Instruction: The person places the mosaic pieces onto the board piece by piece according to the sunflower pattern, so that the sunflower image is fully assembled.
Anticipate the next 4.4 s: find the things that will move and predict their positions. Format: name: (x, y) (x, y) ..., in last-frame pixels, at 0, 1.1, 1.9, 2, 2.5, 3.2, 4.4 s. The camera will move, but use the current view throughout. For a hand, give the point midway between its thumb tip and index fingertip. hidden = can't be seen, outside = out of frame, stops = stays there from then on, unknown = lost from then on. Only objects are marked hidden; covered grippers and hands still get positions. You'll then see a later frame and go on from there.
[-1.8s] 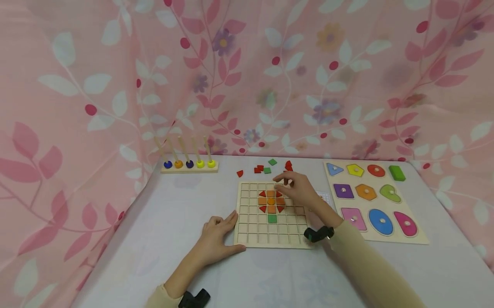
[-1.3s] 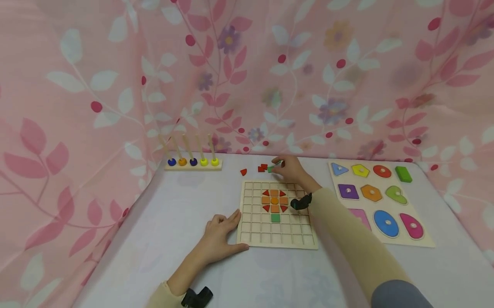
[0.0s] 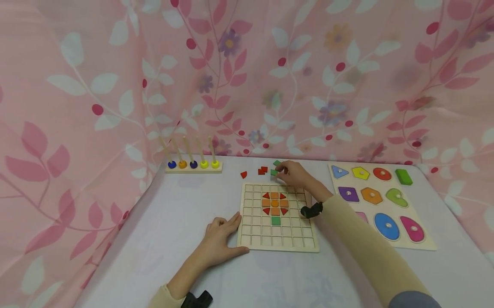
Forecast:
green square mosaic tile: (274, 173) (278, 230) stops
right hand: (274, 174) (278, 233) (276, 235) (277, 234) (277, 235) (276, 234) (280, 200)

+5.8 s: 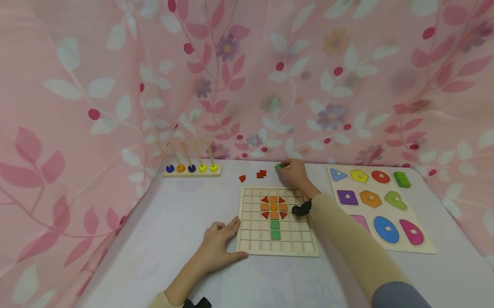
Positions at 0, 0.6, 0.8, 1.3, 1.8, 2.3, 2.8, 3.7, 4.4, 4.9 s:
green square mosaic tile: (278, 166) (284, 201) (281, 220) (273, 245) stops
right hand: (277, 168) (285, 205) (281, 223) (274, 249) (274, 253) (275, 252) (274, 251) (275, 251) (279, 231) (297, 183)

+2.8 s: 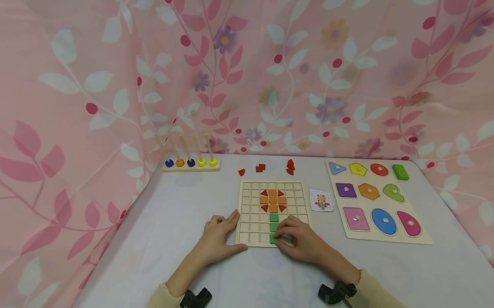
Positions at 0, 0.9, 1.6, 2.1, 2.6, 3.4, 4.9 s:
right hand: (273, 244) (274, 244) (278, 224) (296, 177) (289, 172) stops

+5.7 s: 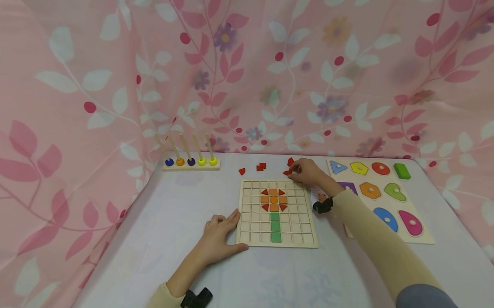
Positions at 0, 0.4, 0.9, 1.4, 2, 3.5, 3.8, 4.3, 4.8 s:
red quarter-circle mosaic tile: (287, 173) (287, 173) (284, 172) (285, 170) (287, 205) (285, 217) stops
right hand: (289, 174) (286, 174) (282, 174) (283, 172) (282, 209) (283, 218) (284, 219) (284, 220) (294, 196)

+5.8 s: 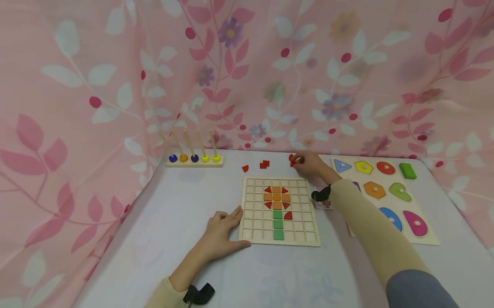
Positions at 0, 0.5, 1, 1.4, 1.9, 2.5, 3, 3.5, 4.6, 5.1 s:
red quarter-circle mosaic tile: (293, 163) (295, 163) (297, 166) (298, 169) (292, 167) (293, 165) (296, 185) (301, 214) stops
right hand: (292, 164) (292, 165) (296, 162) (298, 165) (292, 169) (293, 167) (296, 189) (299, 217) stops

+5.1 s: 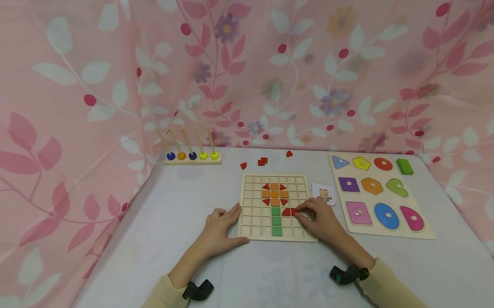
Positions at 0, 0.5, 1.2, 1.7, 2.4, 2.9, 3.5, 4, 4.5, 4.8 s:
red quarter-circle mosaic tile: (289, 154) (289, 154) (289, 154) (290, 154) (290, 159) (287, 162) (284, 162) stops
right hand: (295, 214) (298, 207) (291, 153) (287, 156) (290, 162) (288, 158) (283, 163) (279, 165) stops

